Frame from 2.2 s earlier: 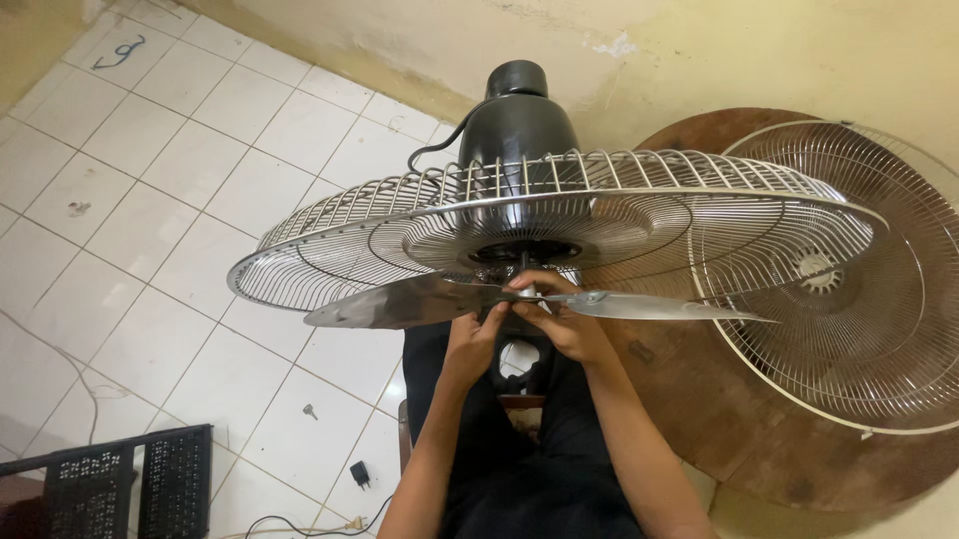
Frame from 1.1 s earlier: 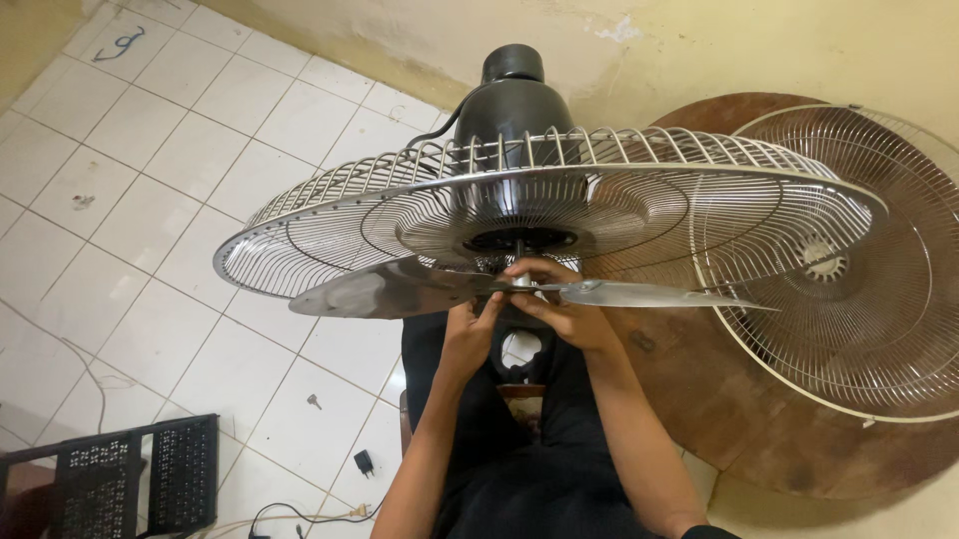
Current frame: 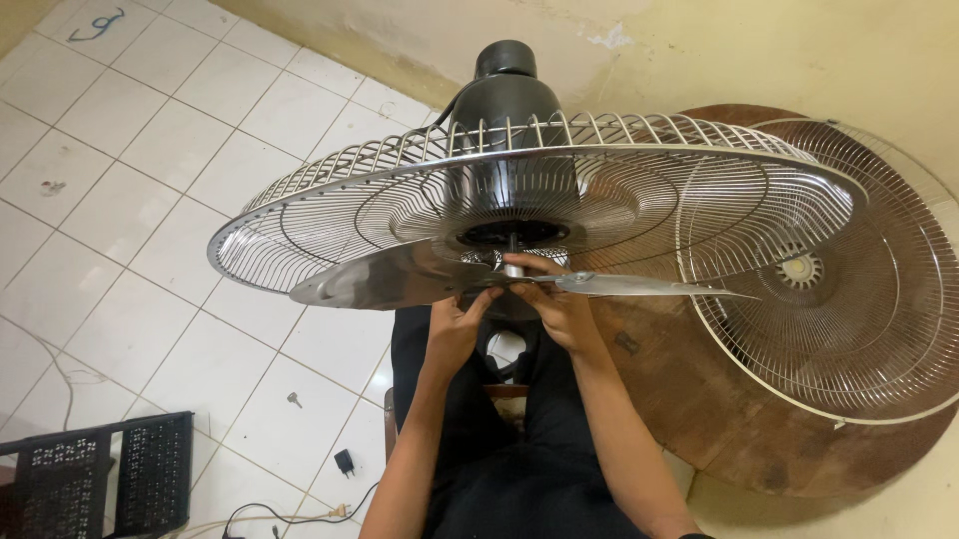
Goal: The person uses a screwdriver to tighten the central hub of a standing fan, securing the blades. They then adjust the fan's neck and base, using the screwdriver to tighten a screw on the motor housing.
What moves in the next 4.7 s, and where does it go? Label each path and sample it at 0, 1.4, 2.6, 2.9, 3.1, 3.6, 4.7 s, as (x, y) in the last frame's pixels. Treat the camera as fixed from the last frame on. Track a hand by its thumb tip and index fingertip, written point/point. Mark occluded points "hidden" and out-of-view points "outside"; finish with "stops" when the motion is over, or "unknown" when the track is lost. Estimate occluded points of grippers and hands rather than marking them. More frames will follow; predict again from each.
left hand: (496, 290)/(495, 277) (489, 287)/(490, 277) (501, 286)/(504, 275) (498, 286)/(500, 276) (500, 287)/(504, 276) (506, 288)/(507, 271) (510, 283)/(514, 270)
right hand: (514, 288)/(509, 259) (515, 284)/(512, 256) (523, 288)/(519, 258) (525, 287)/(520, 258) (523, 287)/(518, 257) (526, 292)/(530, 256) (530, 280)/(534, 257)

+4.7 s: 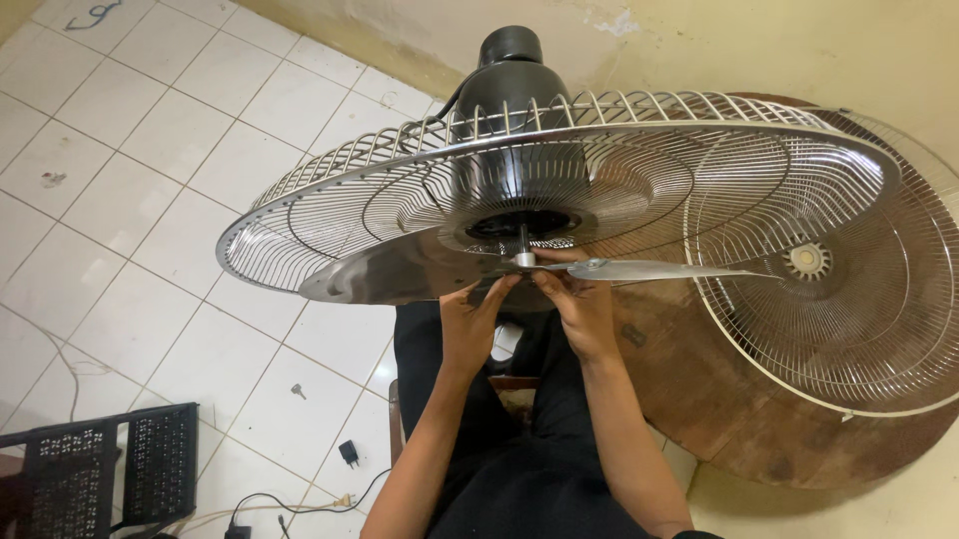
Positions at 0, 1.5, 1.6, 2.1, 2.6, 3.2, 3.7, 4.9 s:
left hand: (512, 279)/(516, 265) (521, 280)/(526, 273) (523, 288)/(532, 275) (520, 279)/(517, 273) (520, 283)/(520, 273) (517, 290)/(533, 276) stops
right hand: (533, 275)/(536, 252) (530, 286)/(534, 281) (533, 288)/(539, 279) (533, 290)/(534, 283) (533, 288)/(535, 281) (531, 289)/(531, 286) stops

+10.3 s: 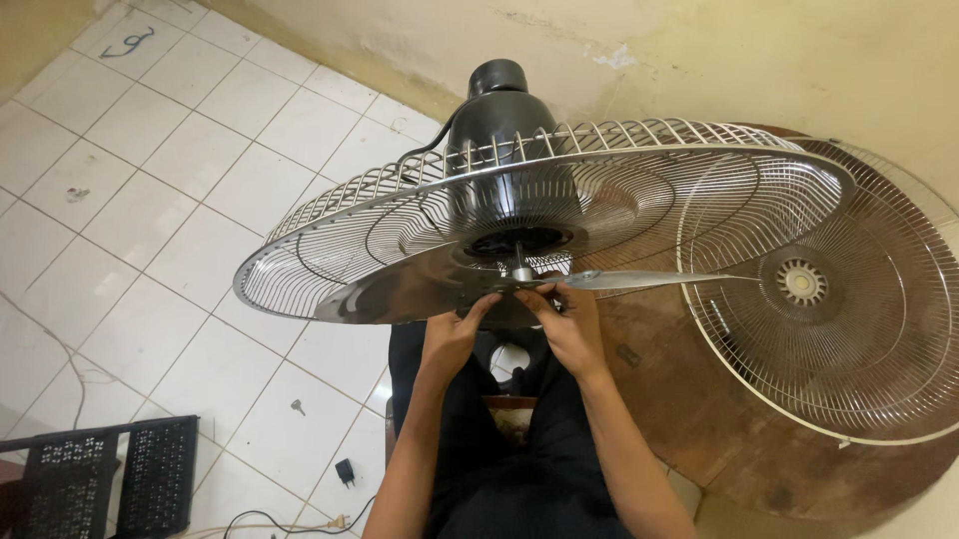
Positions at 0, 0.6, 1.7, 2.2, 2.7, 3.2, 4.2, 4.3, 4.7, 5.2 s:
black standing fan with wire rear guard: (512, 199) (512, 199) (512, 193) (512, 195) (514, 204) (514, 203) (477, 217) (470, 205) (464, 207) (459, 207)
silver metal fan blades: (521, 279) (524, 276) (529, 270) (509, 271) (498, 264) (497, 257) (434, 276) stops
left hand: (491, 297)/(496, 291) (505, 297)/(509, 292) (507, 289)/(512, 279) (485, 278)/(486, 270) (472, 262)/(468, 255) (468, 261)/(459, 254) (425, 348)/(424, 332) (444, 351)/(458, 340) (441, 353)/(452, 342) (423, 370)/(434, 349)
right hand: (523, 296)/(527, 297) (526, 295)/(526, 291) (527, 299)/(531, 290) (503, 319)/(501, 291) (477, 328)/(491, 270) (759, 472)/(772, 461) (550, 499)/(546, 455) (545, 490)/(538, 446) (640, 368)/(654, 343) (679, 357)/(736, 352)

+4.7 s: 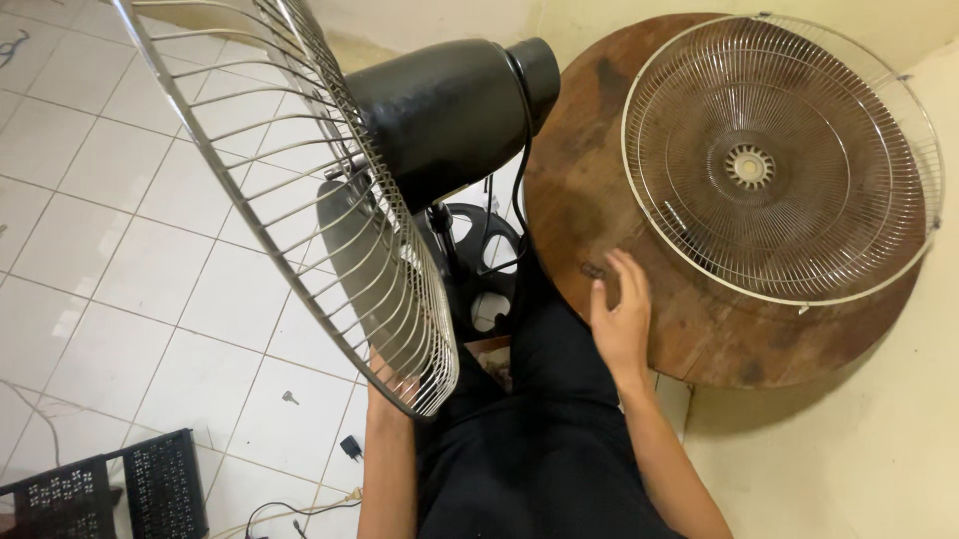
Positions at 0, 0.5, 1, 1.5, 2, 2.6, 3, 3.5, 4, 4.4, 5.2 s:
black-handled screwdriver: (680, 228) (680, 228) (647, 263) (514, 275) (432, 255) (431, 250) (434, 250) (434, 253) (438, 262) (435, 257) (434, 274)
left hand: (402, 309)/(412, 297) (388, 330)/(397, 308) (400, 329)/(410, 320) (403, 314)/(411, 302) (407, 322)/(409, 312) (443, 305)/(463, 299) (442, 301)/(462, 290) (443, 298)/(463, 292) (446, 302)/(455, 287) (441, 306)/(446, 281) (398, 299)/(418, 288)
right hand: (600, 283)/(610, 255) (643, 267)/(696, 251) (647, 279)/(662, 268) (530, 297)/(531, 282) (444, 263)/(443, 265) (448, 265)/(443, 262) (450, 263)/(445, 262) (448, 265)/(444, 263) (455, 259)/(440, 262) (451, 262)/(444, 262) (451, 265)/(446, 268)

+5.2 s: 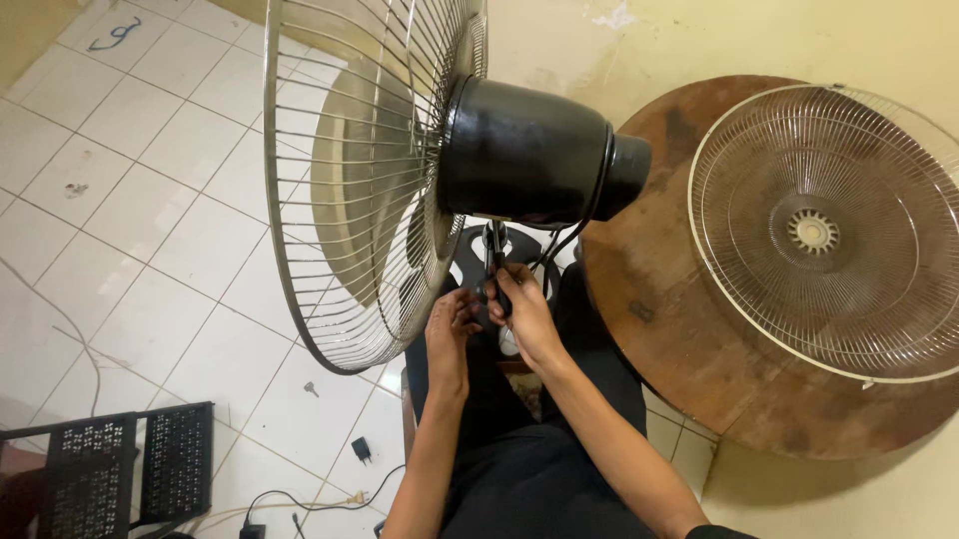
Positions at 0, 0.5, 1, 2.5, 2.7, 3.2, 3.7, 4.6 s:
black standing fan with wire rear guard: (456, 148) (468, 144) (473, 146) (475, 152) stops
left hand: (446, 296)/(465, 289) (486, 300)/(484, 293) (491, 301)/(486, 301) (489, 299)/(503, 307) (486, 298)/(499, 303) (481, 299)/(499, 313) (493, 300)/(493, 310) (487, 302)/(489, 309)

